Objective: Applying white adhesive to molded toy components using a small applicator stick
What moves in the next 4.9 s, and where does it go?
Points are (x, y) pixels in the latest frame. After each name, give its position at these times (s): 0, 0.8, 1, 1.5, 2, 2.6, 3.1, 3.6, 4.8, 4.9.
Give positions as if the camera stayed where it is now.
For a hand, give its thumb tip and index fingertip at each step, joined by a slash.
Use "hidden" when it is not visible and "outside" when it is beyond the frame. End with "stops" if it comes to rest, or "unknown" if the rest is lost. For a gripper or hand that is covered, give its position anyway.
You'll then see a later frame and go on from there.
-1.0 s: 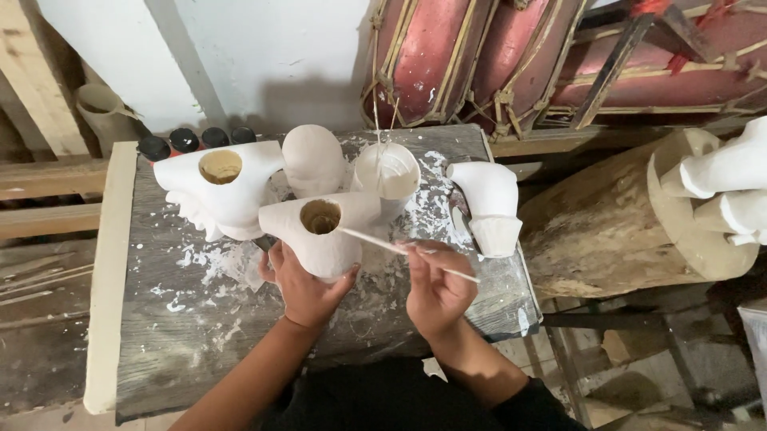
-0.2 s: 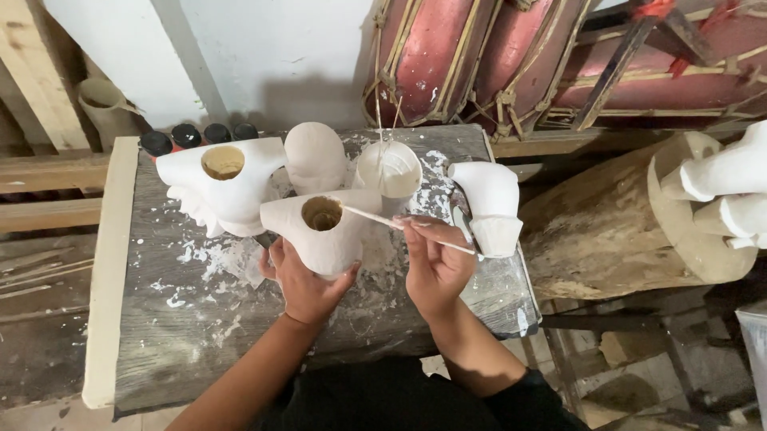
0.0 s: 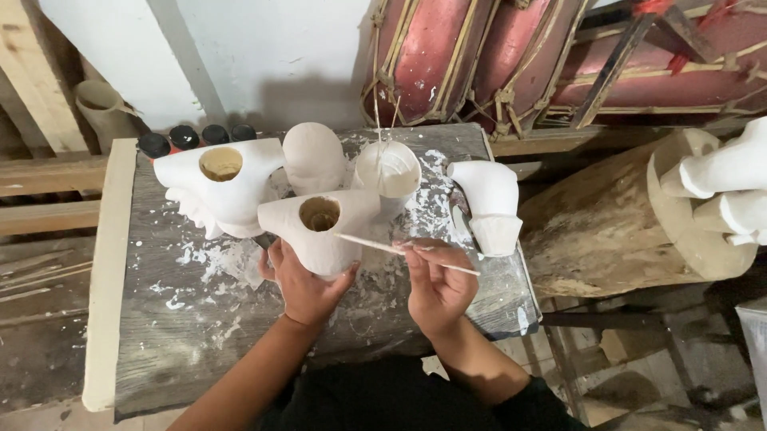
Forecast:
thin white applicator stick: (406, 254) (405, 239) (420, 229) (423, 243) (424, 247) (419, 247) (467, 198) (391, 166) (394, 164) (390, 174)
off-white molded toy torso with neck hole: (320, 230) (318, 229) (317, 230) (317, 228) (317, 230) (315, 229) (319, 231) (336, 245) (349, 250) (349, 250)
left hand: (358, 267)/(300, 229) (355, 268)/(299, 231) (353, 269)/(299, 231) (354, 268)/(298, 232) (355, 267)/(298, 231) (355, 269)/(299, 231) (355, 270)/(299, 233) (364, 286)/(301, 239) (392, 265)/(349, 194) (408, 285)/(359, 189)
right hand: (409, 254)/(416, 254) (419, 232)/(427, 237) (431, 221)/(438, 228) (433, 239)/(443, 251) (428, 243)/(440, 256) (421, 243)/(435, 254) (479, 185)/(511, 187) (378, 168)/(381, 169) (385, 167)/(375, 164) (382, 180)/(372, 184)

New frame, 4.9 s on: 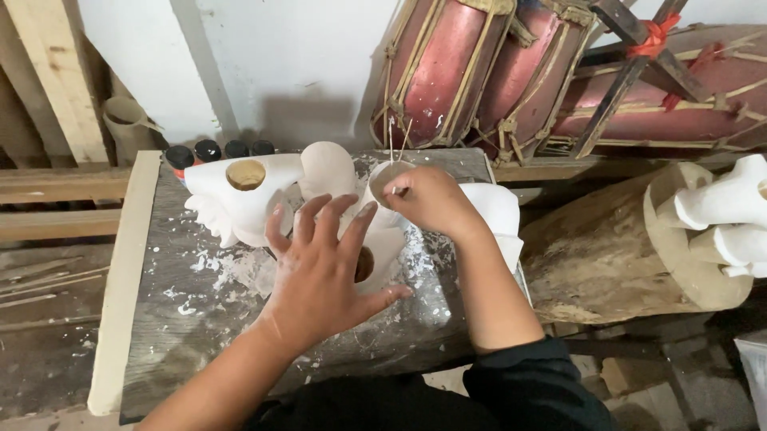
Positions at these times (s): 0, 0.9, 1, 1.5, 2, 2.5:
thin white applicator stick: (398, 192) (408, 175) (400, 184) (406, 187) (423, 189) (428, 198)
left hand: (415, 293)/(373, 202) (399, 318)/(369, 189) (398, 318)/(367, 191) (378, 309)/(355, 249) (376, 305)/(356, 225) (381, 319)/(343, 233)
right hand: (391, 196)/(381, 200) (401, 176)/(395, 178) (395, 189)/(386, 189) (401, 194)/(390, 196) (411, 190)/(401, 189) (409, 196)/(406, 198)

